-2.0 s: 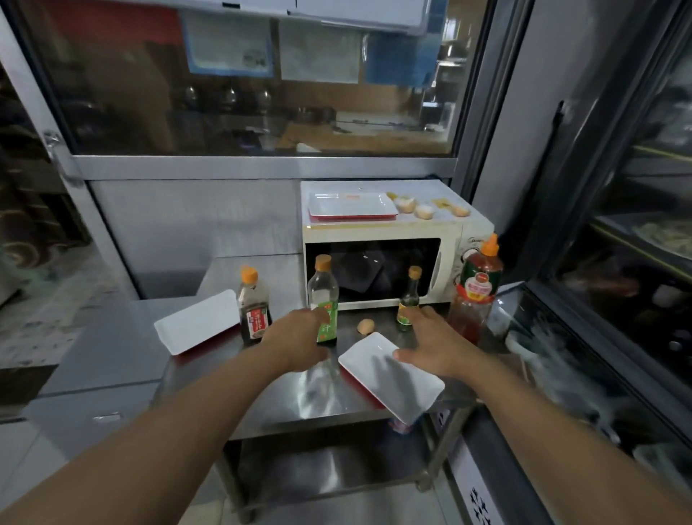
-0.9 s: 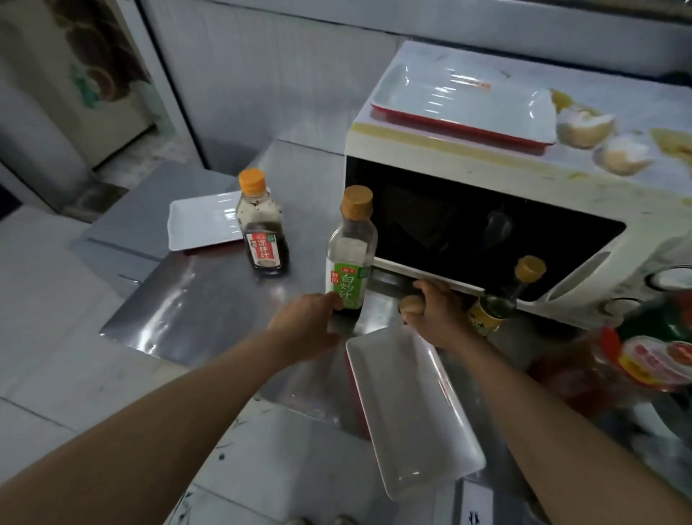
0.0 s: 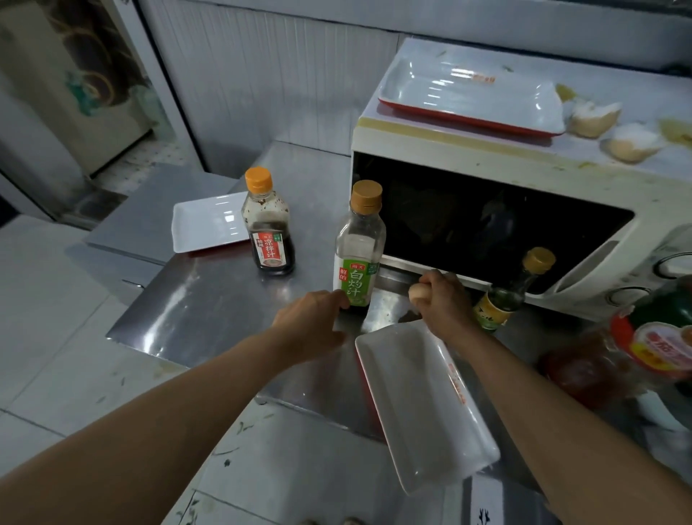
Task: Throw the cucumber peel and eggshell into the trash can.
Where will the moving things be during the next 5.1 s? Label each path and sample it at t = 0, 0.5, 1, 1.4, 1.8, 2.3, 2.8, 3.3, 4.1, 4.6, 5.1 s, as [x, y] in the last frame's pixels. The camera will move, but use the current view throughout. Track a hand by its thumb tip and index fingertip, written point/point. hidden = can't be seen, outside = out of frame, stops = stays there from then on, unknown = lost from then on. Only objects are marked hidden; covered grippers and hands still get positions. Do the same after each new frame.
brown eggshell half: [419, 293] [494, 253] outside outside outside outside outside outside outside outside outside
eggshell half with white inside: [633, 143] [633, 143] [633, 143] [633, 143] [633, 143] [631, 143] [616, 146] [611, 152] [595, 84] [595, 110] [601, 121]
jagged eggshell half: [592, 118] [592, 118] [592, 118] [592, 118] [592, 118] [592, 118] [592, 118] [592, 118] [592, 118] [600, 127] [606, 131]
left hand: [347, 333]/[349, 300] [402, 295]/[409, 258] [530, 231]/[537, 175] [636, 180]/[644, 129] [666, 144]/[671, 99] [655, 142]/[659, 95] [649, 150]/[646, 101] [652, 153]/[640, 123] [628, 89]/[622, 56] [620, 118]/[616, 91] [626, 127]/[622, 94]
right hand: [418, 296]/[423, 283] [485, 255]/[496, 233] [691, 169]/outside outside outside outside outside outside outside outside [691, 137]/outside

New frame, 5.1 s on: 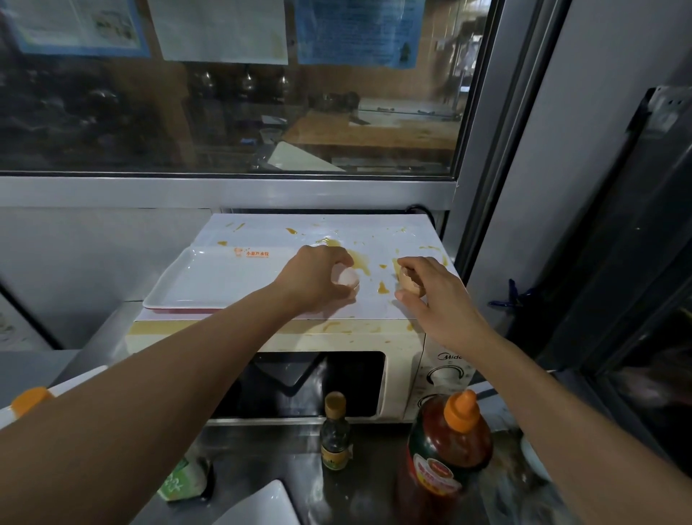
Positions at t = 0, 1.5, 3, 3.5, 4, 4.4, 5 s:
brown eggshell half: [409, 280] [407, 279] [538, 499] hidden hidden hidden hidden
eggshell half with white inside: [347, 277] [356, 283] [406, 405] hidden hidden hidden hidden
left hand: [354, 287]/[351, 259] [370, 291]/[359, 262] [409, 437]/[426, 379] unknown
right hand: [396, 288]/[396, 258] [396, 284]/[396, 255] [498, 501]/[526, 422] unknown

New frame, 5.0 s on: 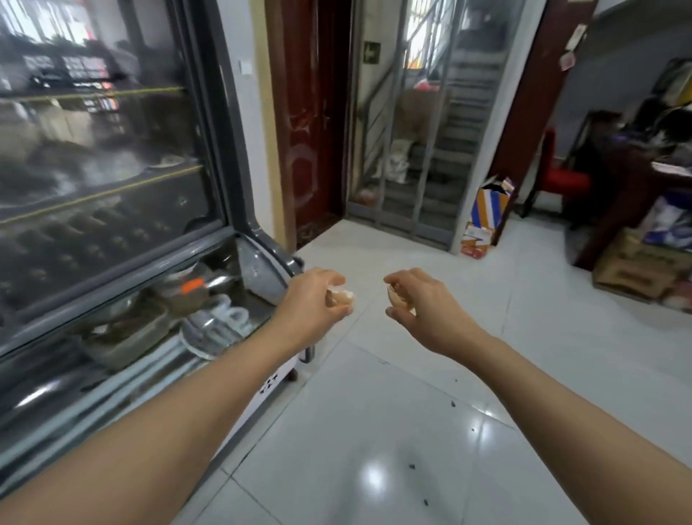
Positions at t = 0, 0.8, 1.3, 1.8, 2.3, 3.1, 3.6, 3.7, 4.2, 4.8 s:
brown eggshell half: [398, 298] [421, 186] [430, 160] [425, 142] [396, 135] [341, 144] [309, 147] [304, 148] [295, 160] [293, 199]
eggshell half with white inside: [339, 296] [386, 183] [401, 156] [403, 140] [383, 133] [340, 139] [315, 139] [312, 138] [308, 144] [303, 187]
left hand: [352, 303]/[345, 276] [393, 187]/[388, 176] [406, 160]/[402, 152] [406, 143]/[403, 138] [385, 138]/[379, 133] [336, 150]/[328, 147] [309, 153]/[301, 151] [306, 153]/[298, 152] [302, 161]/[295, 161] [300, 203]/[294, 205]
right hand: [385, 303]/[383, 274] [415, 188]/[415, 175] [424, 161]/[422, 152] [420, 142]/[419, 136] [394, 137]/[389, 131] [342, 145]/[334, 142] [311, 149]/[303, 147] [307, 149]/[299, 148] [299, 161]/[291, 161] [297, 201]/[290, 201]

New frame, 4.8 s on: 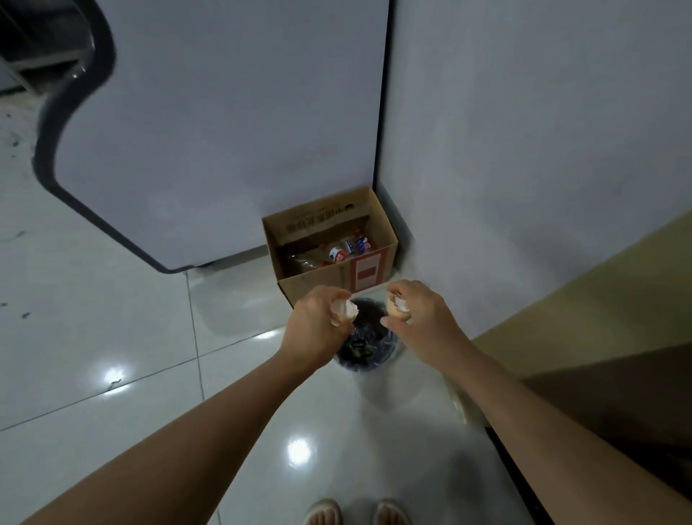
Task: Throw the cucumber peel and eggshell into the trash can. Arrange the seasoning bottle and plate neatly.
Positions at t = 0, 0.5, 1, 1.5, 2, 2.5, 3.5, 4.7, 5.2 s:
brown eggshell half: [398, 307] [377, 327] [369, 328] [370, 340] hidden hidden hidden hidden hidden
eggshell half with white inside: [345, 310] [354, 334] [353, 336] [360, 340] [360, 340] [360, 340] hidden hidden hidden
left hand: [354, 318]/[349, 291] [355, 334]/[353, 316] [353, 333]/[353, 317] [350, 338]/[349, 316] [336, 303]/[333, 269] [230, 232]/[222, 162] unknown
right hand: [382, 318]/[387, 291] [367, 333]/[371, 314] [361, 334]/[364, 317] [362, 344]/[366, 315] [360, 318]/[360, 277] [289, 266]/[280, 166] unknown

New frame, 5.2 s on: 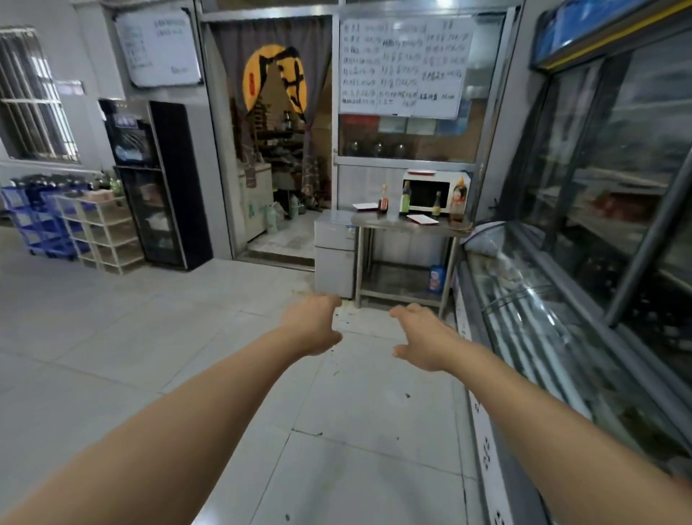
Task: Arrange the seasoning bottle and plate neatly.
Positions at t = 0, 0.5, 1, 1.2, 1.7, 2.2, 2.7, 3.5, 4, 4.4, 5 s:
left hand: [340, 331]/[338, 297] [348, 263]/[349, 245] [369, 224]/[369, 211] [370, 218]/[369, 207] [374, 198]/[376, 191] [390, 190]/[390, 184] [392, 186]/[391, 180] [381, 188]/[382, 184] [382, 194]/[378, 190] [382, 199]/[379, 193] [384, 200]/[382, 197]
right hand: [391, 345]/[390, 307] [379, 275]/[383, 252] [393, 227]/[395, 213] [392, 220]/[392, 208] [390, 201]/[393, 192] [405, 192]/[409, 185] [405, 187]/[407, 180] [398, 189]/[404, 184] [401, 197]/[411, 190] [399, 198]/[413, 191] [400, 200]/[411, 196]

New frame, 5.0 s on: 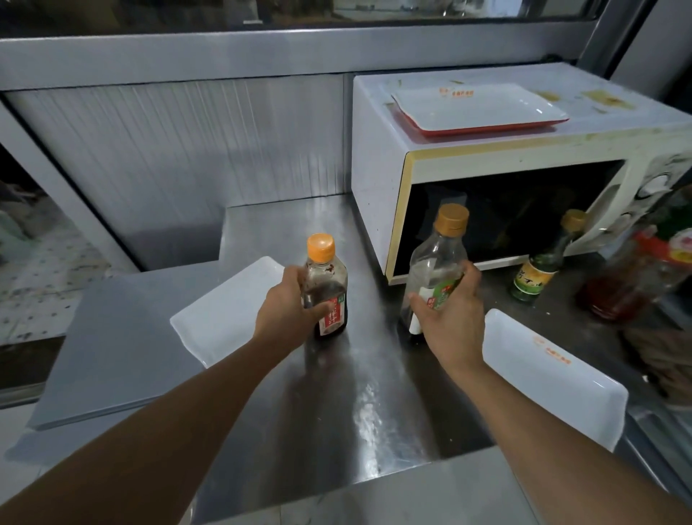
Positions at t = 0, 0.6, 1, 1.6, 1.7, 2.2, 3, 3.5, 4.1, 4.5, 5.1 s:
red-label sauce bottle with orange cap: [324, 288] [286, 266] [202, 202] [220, 160] [228, 159] [256, 162] [262, 165] [269, 166] [286, 166] [304, 167] [308, 170]
tall green-label sauce bottle: [434, 276] [387, 242] [332, 166] [312, 130] [314, 133] [316, 149] [325, 157] [333, 163] [336, 153] stops
left hand: [328, 304]/[309, 282] [291, 278]/[264, 251] [207, 210]/[171, 178] [226, 160]/[202, 141] [234, 161]/[212, 143] [257, 166]/[244, 147] [263, 170]/[254, 152] [270, 171]/[261, 153] [287, 170]/[278, 155] [306, 170]/[295, 157] [307, 196]/[293, 182]
right hand: [411, 294]/[458, 262] [359, 267]/[420, 217] [303, 191]/[373, 132] [296, 146]/[339, 112] [299, 149]/[341, 118] [306, 164]/[338, 143] [312, 181]/[347, 160] [317, 204]/[341, 202] [321, 200]/[345, 198] [324, 222]/[349, 203] [321, 222]/[347, 201]

